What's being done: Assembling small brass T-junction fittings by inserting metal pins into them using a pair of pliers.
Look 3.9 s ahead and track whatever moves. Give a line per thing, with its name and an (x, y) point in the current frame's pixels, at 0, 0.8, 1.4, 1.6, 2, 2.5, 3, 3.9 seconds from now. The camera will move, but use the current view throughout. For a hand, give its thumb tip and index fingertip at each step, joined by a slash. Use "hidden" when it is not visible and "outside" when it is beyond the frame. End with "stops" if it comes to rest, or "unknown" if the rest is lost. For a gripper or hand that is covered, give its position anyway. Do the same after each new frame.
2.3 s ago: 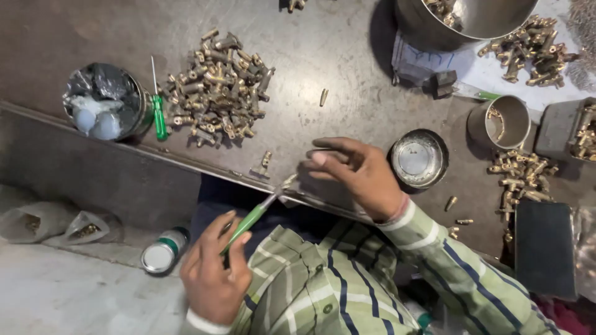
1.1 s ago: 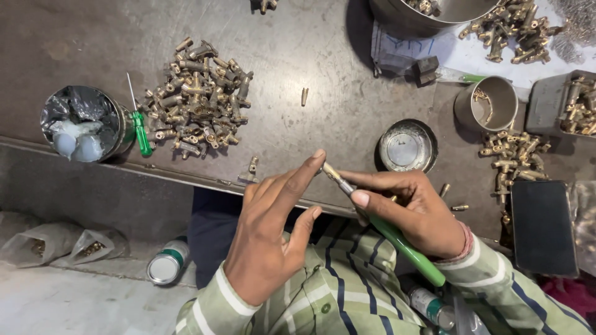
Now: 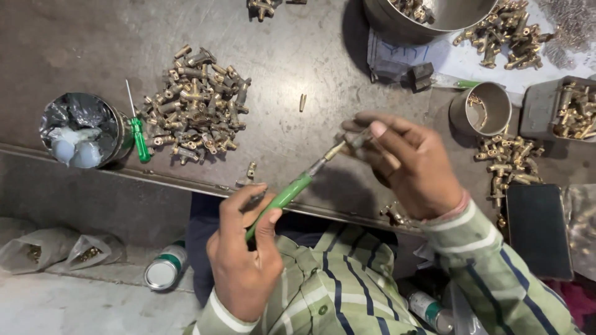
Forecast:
green-handled tool: (289, 194) (296, 201) (305, 198) (302, 196) (308, 197) (292, 206) (286, 183) (223, 202)
brass T-junction fitting: (355, 141) (351, 161) (344, 153) (348, 154) (351, 148) (342, 167) hidden hidden
left hand: (273, 210)/(255, 185) (280, 214)/(266, 184) (295, 210)/(287, 185) (296, 208)/(285, 177) (300, 208)/(287, 177) (284, 215)/(270, 178) (277, 196)/(257, 164) (219, 220)/(193, 198)
right hand: (376, 130)/(359, 120) (363, 159)/(349, 139) (358, 149)/(348, 140) (363, 148)/(353, 138) (363, 148)/(349, 133) (353, 171)/(343, 157) outside (270, 134)/(271, 128)

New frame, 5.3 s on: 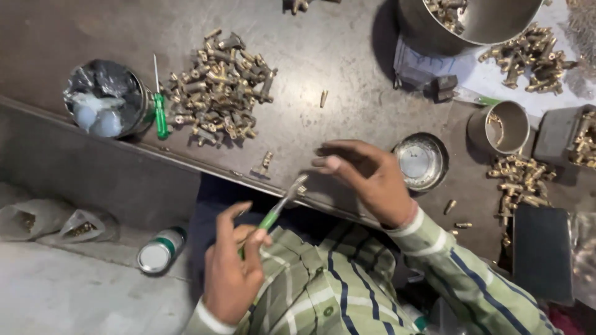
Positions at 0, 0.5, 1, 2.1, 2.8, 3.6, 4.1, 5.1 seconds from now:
green-handled tool: (270, 219) (330, 194) (367, 212) (373, 210) (346, 175) (325, 190) (335, 189) (319, 197)
brass T-junction fitting: (301, 184) hidden hidden hidden (376, 155) (365, 155) (371, 155) (366, 168)
left hand: (257, 230)/(247, 204) (323, 208)/(296, 169) (357, 229)/(319, 165) (363, 227)/(330, 159) (306, 201)/(332, 175) (304, 202)/(297, 175) (317, 204)/(316, 171) (305, 206)/(298, 171)
right hand: (331, 163)/(324, 151) (352, 181)/(334, 179) (376, 182)/(354, 184) (370, 172)/(354, 165) (395, 144)/(376, 131) (375, 155)/(365, 145) (385, 149)/(375, 142) (382, 159)/(370, 146)

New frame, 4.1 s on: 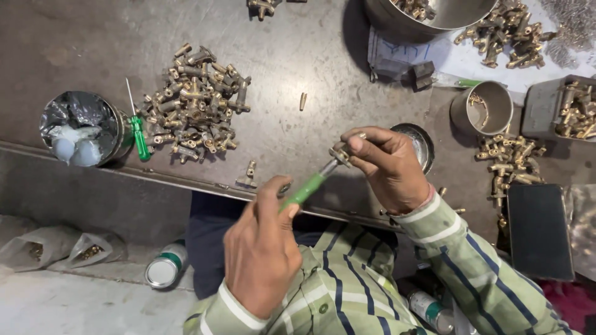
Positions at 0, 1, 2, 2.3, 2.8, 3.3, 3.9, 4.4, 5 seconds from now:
green-handled tool: (304, 192) (292, 201) (209, 197) (222, 190) (275, 192) (257, 224) (326, 206) (387, 230) (385, 226)
brass T-junction fitting: (346, 151) (340, 164) hidden hidden hidden hidden hidden hidden hidden
brass T-junction fitting: (241, 94) (241, 94) (232, 105) (263, 123) (302, 155) (273, 190) hidden hidden hidden
left hand: (288, 208)/(282, 176) (279, 211)/(267, 177) (205, 216)/(181, 193) (213, 209)/(191, 185) (259, 222)/(254, 177) (242, 240)/(233, 215) (323, 216)/(301, 173) (305, 205)/(321, 154) (288, 199)/(293, 148)
right hand: (358, 143)/(348, 137) (354, 153)/(342, 142) (237, 117)/(240, 106) (276, 126)/(277, 127) (312, 172)/(312, 158) (300, 171)/(292, 155) (335, 180)/(316, 172) (361, 193)/(337, 171) (362, 182)/(335, 169)

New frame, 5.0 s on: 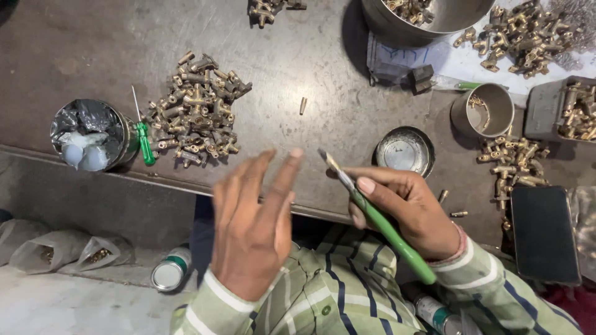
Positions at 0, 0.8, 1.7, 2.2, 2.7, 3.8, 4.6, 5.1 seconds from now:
green-handled tool: (386, 228) (299, 189) (300, 193) (299, 198) (299, 192) (288, 195) (303, 166) (209, 197)
brass T-junction fitting: hidden (346, 150) (337, 149) (343, 154) (341, 160) (332, 167) hidden hidden
left hand: (289, 200)/(292, 150) (285, 199)/(276, 180) (286, 207)/(273, 176) (297, 204)/(289, 182) (279, 211)/(277, 185) (264, 212)/(266, 192) (293, 178)/(287, 138) (205, 210)/(178, 185)
right hand: (363, 184)/(336, 171) (361, 147)/(346, 133) (350, 143)/(338, 132) (355, 147)/(347, 140) (360, 143)/(337, 138) (347, 171)/(336, 157) (349, 142)/(342, 137) (255, 93)/(256, 86)

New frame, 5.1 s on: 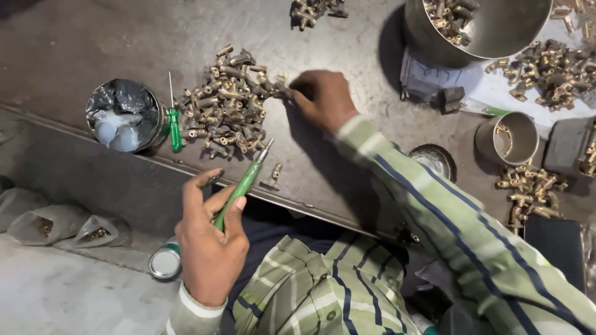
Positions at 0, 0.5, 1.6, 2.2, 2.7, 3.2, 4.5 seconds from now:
green-handled tool: (242, 187) (322, 183) (311, 219) (407, 234) (422, 250) (409, 241) (320, 196)
brass T-junction fitting: (279, 91) (361, 148) (383, 155) hidden hidden hidden (387, 165)
left hand: (237, 199)/(215, 171) (309, 198)/(299, 165) (302, 221)/(298, 195) (343, 223)/(339, 170) (307, 199)/(361, 164) (308, 193)/(356, 160) (293, 207)/(292, 173)
right hand: (290, 91)/(292, 85) (356, 167)/(359, 158) (387, 151)/(375, 129) (387, 200)/(372, 173) (397, 207)/(373, 186) (388, 198)/(360, 180) (387, 166)/(376, 151)

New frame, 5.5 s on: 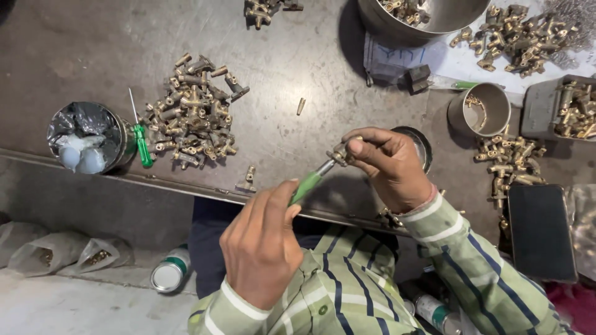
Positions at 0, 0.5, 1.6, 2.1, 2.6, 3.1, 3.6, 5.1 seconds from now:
green-handled tool: (305, 188) (296, 203) (320, 166) (219, 196) (223, 202) (262, 191) (262, 195) (252, 239)
brass T-junction fitting: (344, 152) (346, 165) hidden hidden hidden hidden hidden hidden
brass T-junction fitting: (237, 87) (237, 87) (237, 87) (230, 88) (251, 111) (251, 111) (251, 111) (284, 204)
small tapered brass pin: (301, 106) (301, 106) (301, 106) (297, 102) (292, 97) (313, 126) (300, 152) hidden
left hand: (288, 201)/(289, 177) (286, 211)/(274, 180) (314, 181)/(303, 143) (218, 215)/(194, 191) (218, 216)/(196, 195) (255, 208)/(235, 184) (252, 211)/(238, 182) (242, 254)/(230, 238)
right hand: (358, 146)/(347, 139) (377, 155)/(362, 154) (367, 127)/(358, 122) (247, 99)/(245, 86) (298, 99)/(289, 93) (317, 127)/(304, 115) (307, 139)/(304, 144) (312, 193)/(301, 176)

